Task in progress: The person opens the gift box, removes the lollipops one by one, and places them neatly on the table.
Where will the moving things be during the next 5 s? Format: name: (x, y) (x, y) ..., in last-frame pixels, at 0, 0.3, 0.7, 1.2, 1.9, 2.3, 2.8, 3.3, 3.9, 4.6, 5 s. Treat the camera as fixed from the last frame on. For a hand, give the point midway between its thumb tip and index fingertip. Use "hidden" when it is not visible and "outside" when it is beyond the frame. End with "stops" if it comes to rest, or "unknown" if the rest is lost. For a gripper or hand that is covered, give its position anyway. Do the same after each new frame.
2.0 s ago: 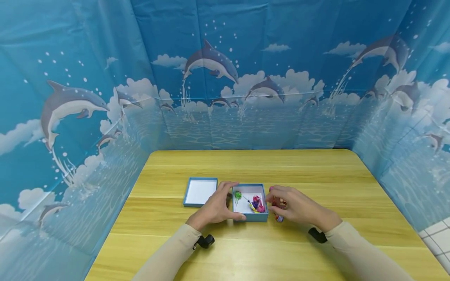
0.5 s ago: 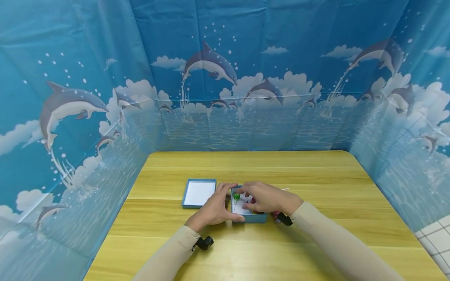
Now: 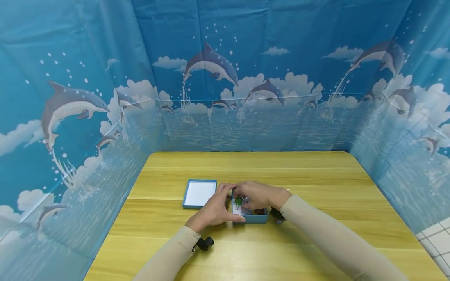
green-wrapped lollipop: (238, 201) (238, 204) (239, 204) (240, 201) (245, 191) (250, 184) (256, 181) (267, 180) (280, 181) (293, 184) (297, 189)
right hand: (244, 204) (244, 207) (244, 205) (245, 202) (250, 192) (253, 187) (260, 183) (271, 181) (283, 183) (297, 185) (300, 190)

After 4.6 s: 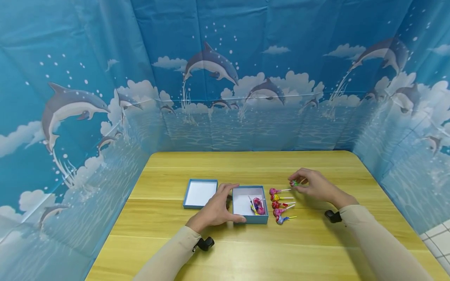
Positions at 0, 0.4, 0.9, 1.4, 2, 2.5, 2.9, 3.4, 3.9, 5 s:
right hand: (298, 185) (301, 190) (301, 192) (300, 191) (294, 187) (280, 188) (265, 194) (256, 201) (258, 207) (256, 199)

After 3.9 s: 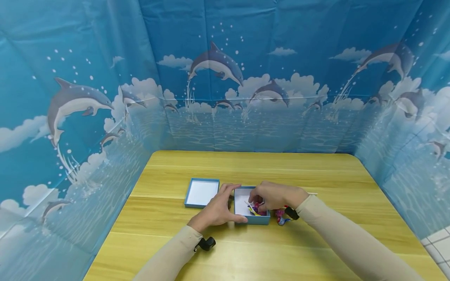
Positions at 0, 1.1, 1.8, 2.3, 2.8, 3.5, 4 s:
pink-and-red-wrapped lollipop: (257, 203) (255, 198) (262, 192) (274, 191) (284, 191) (292, 192) (298, 194)
right hand: (260, 208) (259, 200) (267, 194) (278, 192) (288, 192) (297, 194) (303, 195)

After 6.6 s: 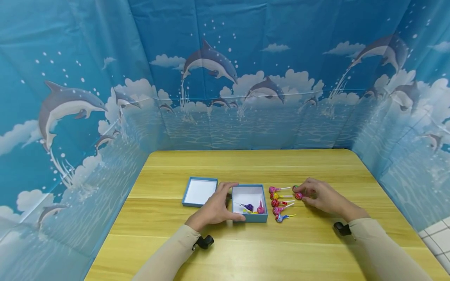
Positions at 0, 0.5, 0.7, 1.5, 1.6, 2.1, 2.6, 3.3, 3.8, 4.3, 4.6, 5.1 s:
purple-wrapped lollipop: (250, 207) (250, 207) (250, 207) (250, 207) (250, 207) (250, 207) (250, 208) (250, 207) (248, 204) (251, 200) (253, 198) (256, 195)
right hand: (305, 196) (306, 193) (302, 192) (273, 192) (270, 193) (255, 198) (254, 209) (254, 210) (252, 206) (254, 203) (255, 200) (260, 198)

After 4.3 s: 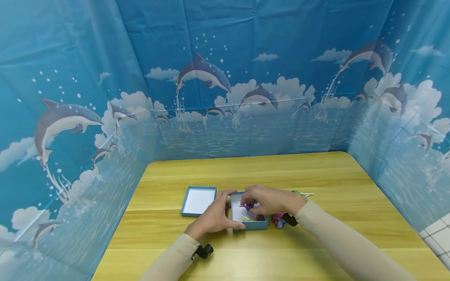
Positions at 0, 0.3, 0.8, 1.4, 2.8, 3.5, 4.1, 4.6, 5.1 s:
purple-wrapped lollipop: (249, 206) (250, 204) (253, 201) (260, 198) (275, 193) (285, 190) (292, 190) (299, 189) (303, 192)
right hand: (252, 209) (253, 206) (258, 203) (264, 201) (279, 195) (290, 192) (297, 191) (302, 189) (306, 192)

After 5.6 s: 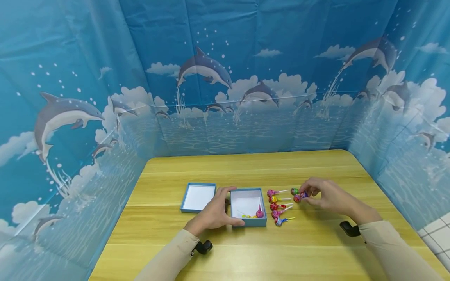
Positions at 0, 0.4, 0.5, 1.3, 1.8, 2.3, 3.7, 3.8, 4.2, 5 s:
purple-wrapped lollipop: (304, 196) (303, 200) (303, 201) (301, 205) (300, 205) (300, 205) (299, 205) (299, 206) hidden hidden
right hand: (308, 197) (307, 201) (307, 202) (305, 206) (305, 206) (305, 205) (305, 202) (304, 202) (296, 201) (271, 201)

